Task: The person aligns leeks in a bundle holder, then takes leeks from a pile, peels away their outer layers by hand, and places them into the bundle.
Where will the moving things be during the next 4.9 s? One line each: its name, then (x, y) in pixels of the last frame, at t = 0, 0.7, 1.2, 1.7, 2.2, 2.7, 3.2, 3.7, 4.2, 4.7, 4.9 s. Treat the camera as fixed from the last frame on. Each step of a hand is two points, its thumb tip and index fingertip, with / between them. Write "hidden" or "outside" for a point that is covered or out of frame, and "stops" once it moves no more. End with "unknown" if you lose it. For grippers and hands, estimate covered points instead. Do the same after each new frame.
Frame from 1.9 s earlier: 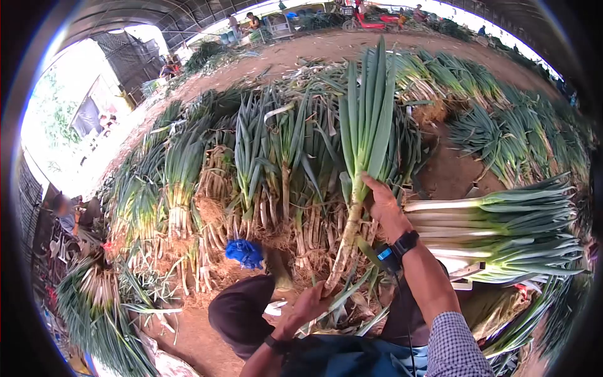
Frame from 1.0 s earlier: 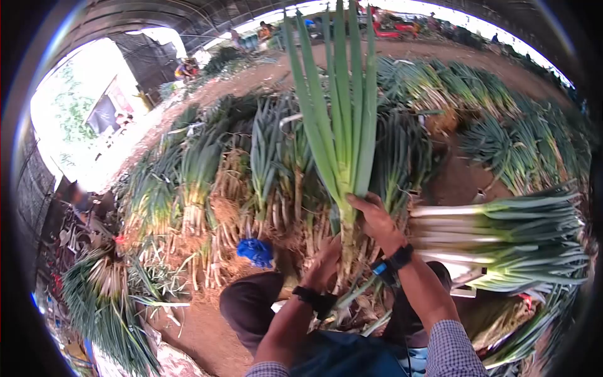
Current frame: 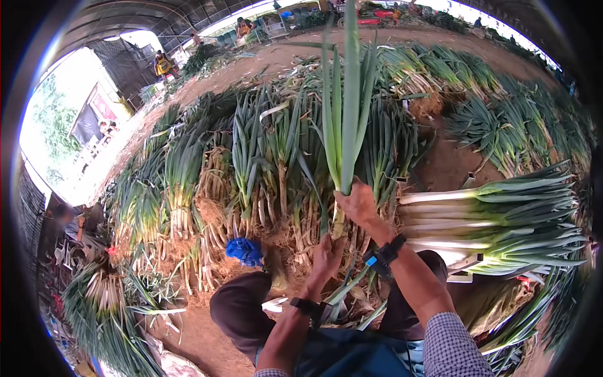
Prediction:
large leek with fanned leaves: (343, 187) (364, 191) (360, 190) (360, 194) (355, 198) (361, 195) (367, 195) (377, 181) (383, 167) (420, 157) (420, 157)
left hand: (342, 239)/(334, 244) (358, 243)/(356, 244) (350, 210)/(348, 218) (337, 221)/(335, 217) (342, 220)/(342, 223) (346, 220)/(345, 218) (352, 218)/(351, 221) (347, 229)/(344, 213) (368, 230)/(365, 233) (323, 280)/(318, 278) (330, 264)/(313, 243)
right hand: (331, 194)/(344, 186) (362, 175)/(360, 172) (361, 183)/(362, 174) (357, 190)/(357, 182) (352, 193)/(353, 184) (364, 188)/(361, 180) (380, 168)/(367, 172) (388, 157)/(372, 166) (392, 154)/(379, 165) (424, 143)/(418, 147) (421, 158)/(425, 149)

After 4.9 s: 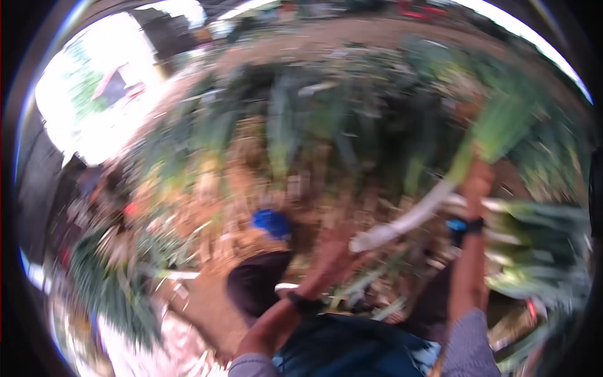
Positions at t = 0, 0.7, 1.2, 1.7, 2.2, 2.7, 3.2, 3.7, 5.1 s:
large leek with fanned leaves: (466, 160) (454, 174) (439, 174) (442, 176) (442, 181) (461, 177) (464, 166) (478, 164) (480, 162)
left hand: (366, 253)/(353, 228) (404, 240)/(388, 206) (413, 216)/(408, 213) (410, 204)/(414, 212) (409, 211)/(408, 211) (374, 251)/(368, 238) (396, 245)/(397, 238) (344, 306)/(344, 297) (380, 240)/(370, 239)
right hand: (467, 161)/(472, 153) (442, 162)/(442, 168) (446, 166)/(438, 164) (461, 166)/(440, 171) (471, 165)/(443, 175) (487, 160)/(459, 164) (454, 153)/(455, 160) (475, 148)/(474, 154) (473, 149)/(472, 143)

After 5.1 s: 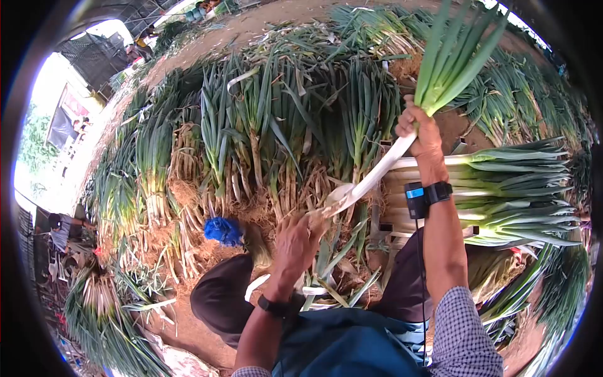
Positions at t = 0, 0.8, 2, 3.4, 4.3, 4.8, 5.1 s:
large leek with fanned leaves: (420, 118) (432, 124) (403, 100) hidden (496, 304) stops
left hand: (322, 228)/(314, 227) (290, 226)/(297, 230) (308, 248)/(300, 234) (412, 244)/(415, 237) (333, 219)/(329, 212) (335, 279)/(331, 279) (346, 223)/(335, 219)
right hand: (410, 105)/(408, 99) (423, 109)/(416, 116) (377, 131)/(380, 128) unknown

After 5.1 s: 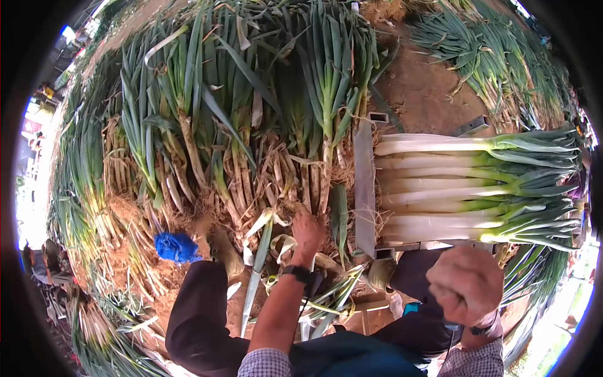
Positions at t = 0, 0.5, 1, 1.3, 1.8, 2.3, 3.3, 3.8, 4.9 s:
pair of unpeeled leeks: (327, 127) (332, 117) (247, 89) (260, 177) (231, 241) (111, 136) (196, 147) (204, 146) (204, 155)
slender leek: hidden hidden hidden hidden hidden (324, 128) (324, 128) hidden (295, 201)
left hand: (321, 218)/(307, 214) (327, 211)/(312, 208) (203, 215)/(200, 172) (276, 291)/(270, 278) (270, 371)/(235, 347) (221, 323)/(190, 298) (245, 218)/(239, 215) (250, 218)/(241, 215) (244, 243)/(246, 240)
right hand: (428, 281)/(439, 268) (418, 297)/(431, 281) (304, 222)/(300, 217) (296, 180)/(274, 176) (262, 225)/(246, 200) (111, 163)/(130, 140) (332, 142)/(366, 144) (332, 147)/(353, 142) (292, 248)/(296, 248)

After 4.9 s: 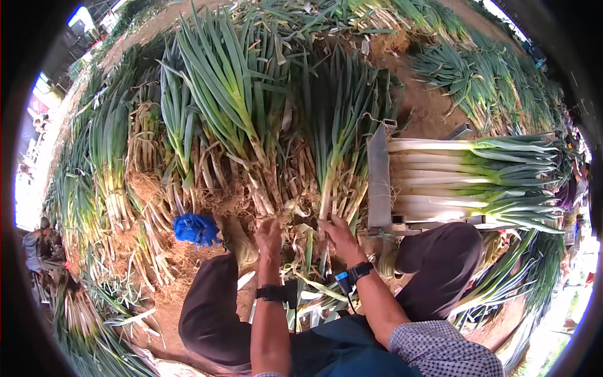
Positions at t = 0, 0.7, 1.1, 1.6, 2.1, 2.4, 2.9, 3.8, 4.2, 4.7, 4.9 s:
slender leek: (332, 174) (326, 184) (320, 189) (335, 150) (343, 151) (351, 162) (315, 161) (399, 164) (385, 162) (431, 147) (420, 154)
left hand: (275, 219)/(275, 219) (306, 228)/(305, 234) (301, 259)/(298, 261) (325, 233)/(316, 223) (321, 217)/(329, 220) (322, 219)/(334, 215) (307, 224)/(323, 231) (365, 214)/(359, 213) (337, 209)/(346, 211) (324, 232)/(312, 219) (385, 207)/(378, 196)
right hand: (321, 221)/(322, 224) (306, 281)/(308, 274) (318, 186)/(319, 178) (329, 148)/(325, 135) (356, 156)/(347, 155) (353, 139)/(341, 136) (323, 156)/(309, 151) (408, 129)/(383, 130) (412, 128)/(377, 131) (447, 103)/(408, 105) (439, 118)/(397, 123)

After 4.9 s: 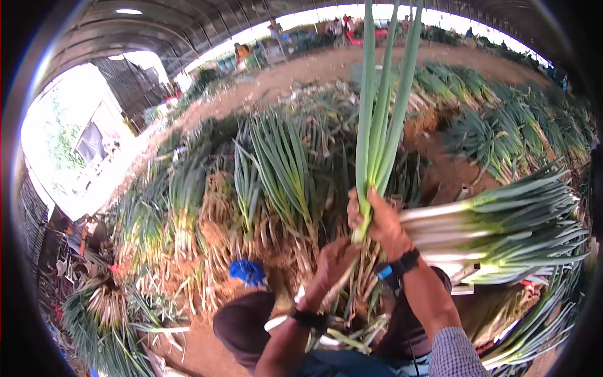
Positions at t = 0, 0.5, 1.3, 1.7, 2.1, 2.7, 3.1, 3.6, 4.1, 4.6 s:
slender leek: (366, 209) (355, 214) (386, 186) (365, 192) (367, 197) (397, 189) (391, 184) (400, 181) (412, 173) (373, 177)
left hand: (356, 246)/(356, 242) (333, 241)/(340, 245) (315, 283)/(301, 275) (352, 258)/(344, 251) (357, 261)/(351, 259) (332, 277)/(333, 282) (343, 281)/(329, 266) (353, 281)/(358, 284) (327, 320)/(314, 301) (343, 267)/(351, 273)
right hand: (374, 186)/(352, 193) (344, 215)/(345, 211) (373, 175)/(376, 186) (369, 188)/(364, 184) (364, 193)/(366, 189) (393, 174)/(395, 180) (390, 168)/(389, 171) (393, 171)/(391, 181) (406, 163)/(403, 173) (351, 217)/(350, 218)

